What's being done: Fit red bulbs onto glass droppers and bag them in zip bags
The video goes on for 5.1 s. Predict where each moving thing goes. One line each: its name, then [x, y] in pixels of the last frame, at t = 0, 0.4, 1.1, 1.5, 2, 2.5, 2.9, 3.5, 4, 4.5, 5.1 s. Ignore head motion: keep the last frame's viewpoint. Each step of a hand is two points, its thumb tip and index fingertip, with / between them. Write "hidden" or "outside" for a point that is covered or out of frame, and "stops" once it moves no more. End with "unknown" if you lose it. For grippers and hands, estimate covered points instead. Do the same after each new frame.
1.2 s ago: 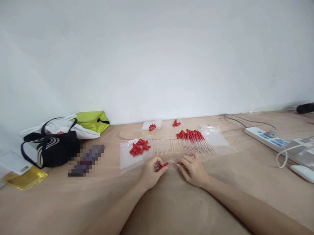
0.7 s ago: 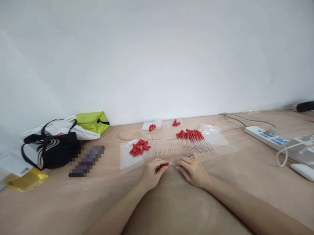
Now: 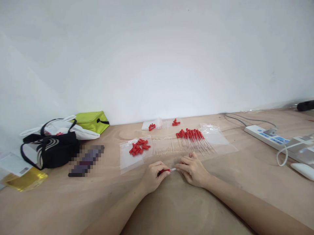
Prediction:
red rubber bulb: [165, 170] [166, 174] [169, 152] [170, 143] hidden hidden hidden hidden hidden hidden hidden
glass dropper tube: [174, 169] [174, 172] [172, 167] [178, 151] hidden hidden hidden hidden hidden hidden hidden
red rubber bulb: hidden hidden hidden hidden hidden hidden hidden hidden hidden [156, 152] [163, 168]
glass dropper tube: hidden hidden hidden hidden hidden hidden [173, 143] [184, 152] [184, 152] [181, 156] [177, 162]
clear zip bag with a pile of red bulbs: [137, 151] [137, 151] [137, 151] [137, 151] [137, 151] [137, 150] [141, 150] [145, 149] stops
left hand: [169, 171]/[171, 174] [170, 174]/[171, 176] [165, 168]/[171, 165] [161, 162]/[160, 155] [165, 169]/[167, 169] [146, 145]/[142, 140] [152, 146]/[149, 140] [154, 145]/[151, 141] [155, 145]/[154, 148] [161, 152]/[155, 153] [163, 172]/[163, 167]
right hand: [179, 168]/[175, 170] [178, 170]/[176, 175] [177, 168]/[172, 168] [182, 153]/[181, 154] [181, 141]/[181, 142] [172, 143]/[174, 145] [176, 143]/[178, 146] [187, 154]/[190, 158] [186, 154]/[189, 158] [184, 158]/[187, 161] [181, 164]/[183, 161]

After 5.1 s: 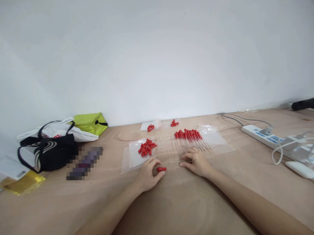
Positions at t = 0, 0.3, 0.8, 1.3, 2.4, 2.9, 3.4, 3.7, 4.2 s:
red rubber bulb: [161, 169] [161, 167] [162, 166] [164, 171] [163, 170] [185, 132] hidden hidden hidden
glass dropper tube: [176, 163] [175, 164] [172, 165] [172, 168] [170, 171] hidden hidden hidden hidden
left hand: [162, 172]/[162, 168] [163, 168]/[163, 168] [164, 167]/[167, 165] [166, 171]/[169, 174] [164, 170]/[168, 171] [163, 170]/[166, 168] [164, 170]/[166, 168] [155, 162]/[155, 163] [150, 149]/[146, 151]
right hand: [180, 164]/[182, 162] [178, 163]/[181, 163] [175, 164]/[177, 167] [175, 166]/[177, 170] [173, 171]/[173, 173] [187, 136]/[187, 136] [177, 142]/[178, 143] [177, 143]/[178, 145] [189, 157]/[191, 159]

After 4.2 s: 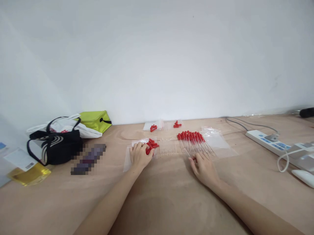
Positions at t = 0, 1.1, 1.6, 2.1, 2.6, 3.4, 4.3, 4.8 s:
red rubber bulb: [148, 151] [165, 168] [166, 167] [168, 172] [167, 174] [174, 142] hidden hidden
glass dropper tube: [189, 155] [182, 162] [176, 168] [175, 172] [174, 173] [179, 149] hidden hidden
red rubber bulb: hidden hidden hidden hidden hidden hidden [150, 152] [161, 159]
left hand: [152, 149]/[148, 150] [167, 168]/[168, 170] [169, 168]/[170, 170] [170, 173]/[173, 177] [171, 174]/[172, 177] [162, 164]/[162, 155] [152, 153]/[152, 155] [157, 160]/[158, 161]
right hand: [190, 158]/[193, 161] [187, 165]/[183, 166] [181, 171]/[178, 173] [180, 170]/[177, 173] [178, 171]/[177, 177] [181, 152]/[179, 154] [176, 144]/[178, 148] [180, 147]/[181, 150]

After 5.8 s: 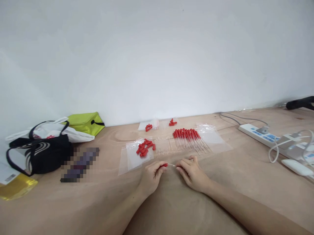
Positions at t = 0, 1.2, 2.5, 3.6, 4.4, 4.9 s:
red rubber bulb: [164, 166] [163, 174] hidden [169, 137] stops
glass dropper tube: [174, 166] [171, 173] hidden [174, 146] stops
red rubber bulb: hidden hidden hidden [160, 168] [162, 171] [162, 174]
glass dropper tube: hidden hidden hidden [174, 166] [171, 170] [171, 172]
left hand: [165, 167]/[169, 165] [167, 174]/[169, 175] [154, 150]/[153, 151] [162, 169]/[162, 170] [164, 171]/[167, 172] [166, 174]/[167, 176]
right hand: [180, 168]/[177, 171] [174, 171]/[174, 179] [171, 142]/[174, 144] [179, 165]/[182, 166] [174, 168]/[176, 172] [175, 169]/[176, 175]

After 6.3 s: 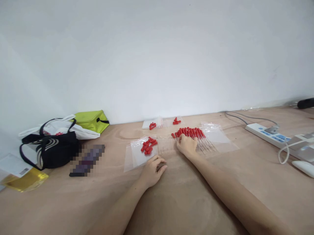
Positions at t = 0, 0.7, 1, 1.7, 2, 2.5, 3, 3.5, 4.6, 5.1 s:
red rubber bulb: hidden [143, 150] [144, 150] [165, 163] [162, 160] [165, 165] [165, 165] [168, 171] [165, 172] [166, 168]
glass dropper tube: hidden hidden hidden [174, 143] [178, 146] [180, 160] [175, 165] [175, 169] [173, 171] [172, 168]
left hand: [165, 166]/[167, 165] [146, 150]/[146, 151] [146, 149]/[147, 150] [165, 165]/[164, 164] [162, 161]/[164, 160] [167, 167]/[167, 167] [168, 166]/[170, 165] [171, 171]/[173, 173] [171, 173]/[172, 175] [168, 169]/[171, 166]
right hand: [180, 140]/[181, 141] [174, 142]/[175, 145] [177, 144]/[178, 145] [177, 145]/[180, 147] [181, 147]/[182, 148] [188, 164]/[182, 164] [182, 167]/[176, 166] [182, 167]/[176, 168] [178, 169]/[178, 178] [178, 170]/[177, 174]

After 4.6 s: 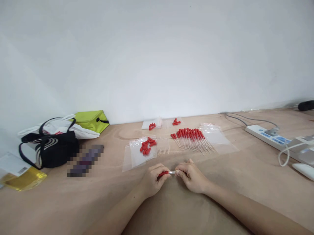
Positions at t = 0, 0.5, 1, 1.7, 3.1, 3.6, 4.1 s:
red rubber bulb: [164, 173] [165, 169] [176, 136] hidden hidden hidden hidden
glass dropper tube: hidden hidden hidden hidden [180, 160] [174, 165] [173, 168]
left hand: [169, 174]/[171, 176] [167, 170]/[169, 167] [164, 168]/[165, 167] [161, 166]/[162, 165] [165, 165]/[167, 166] [167, 165]/[169, 167] [167, 169]/[169, 173]
right hand: [177, 170]/[176, 179] [176, 171]/[176, 176] [180, 139]/[180, 140] [169, 144]/[172, 146] [189, 165]/[180, 162] [183, 168]/[177, 168] [181, 167]/[173, 167]

